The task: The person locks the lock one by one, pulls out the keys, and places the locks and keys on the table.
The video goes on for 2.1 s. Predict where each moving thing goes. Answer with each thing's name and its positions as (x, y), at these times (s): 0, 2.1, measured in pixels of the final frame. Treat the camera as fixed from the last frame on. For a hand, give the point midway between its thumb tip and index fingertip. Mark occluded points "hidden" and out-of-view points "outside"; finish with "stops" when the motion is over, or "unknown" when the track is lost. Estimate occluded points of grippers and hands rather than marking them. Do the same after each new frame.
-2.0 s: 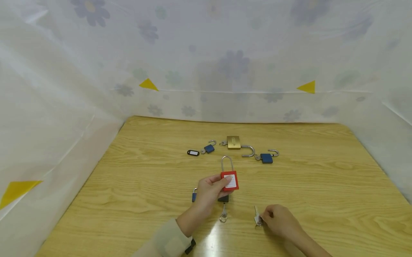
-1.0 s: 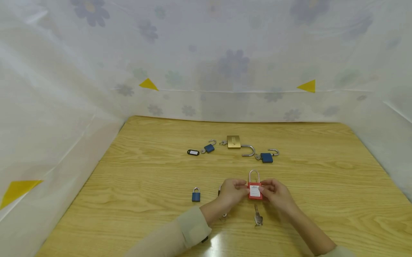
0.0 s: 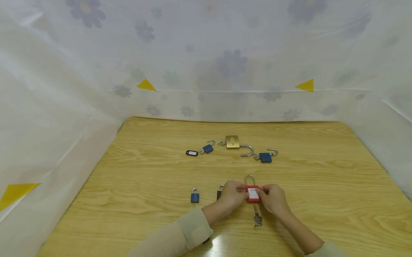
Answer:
left hand: (250, 192) (271, 163)
right hand: (259, 192) (270, 160)

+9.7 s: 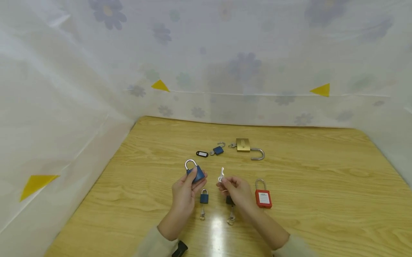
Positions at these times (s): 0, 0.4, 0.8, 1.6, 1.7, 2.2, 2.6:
large blue padlock: (195, 173) (194, 175) (196, 177) (192, 177) (191, 177) (197, 168) (208, 161)
small silver key with ring: (221, 176) (208, 178) (207, 180) (205, 183) stops
left hand: (199, 168) (198, 170) (200, 172) (197, 172) (196, 171) (201, 164) (210, 160)
right hand: (222, 181) (211, 182) (212, 181) (210, 181) (209, 181) (210, 173) (210, 164)

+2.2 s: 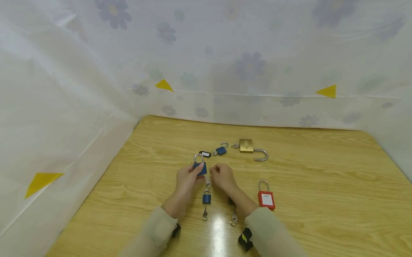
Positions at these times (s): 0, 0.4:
large blue padlock: (200, 168) (211, 161)
left hand: (204, 165) (212, 160)
right hand: (212, 173) (213, 165)

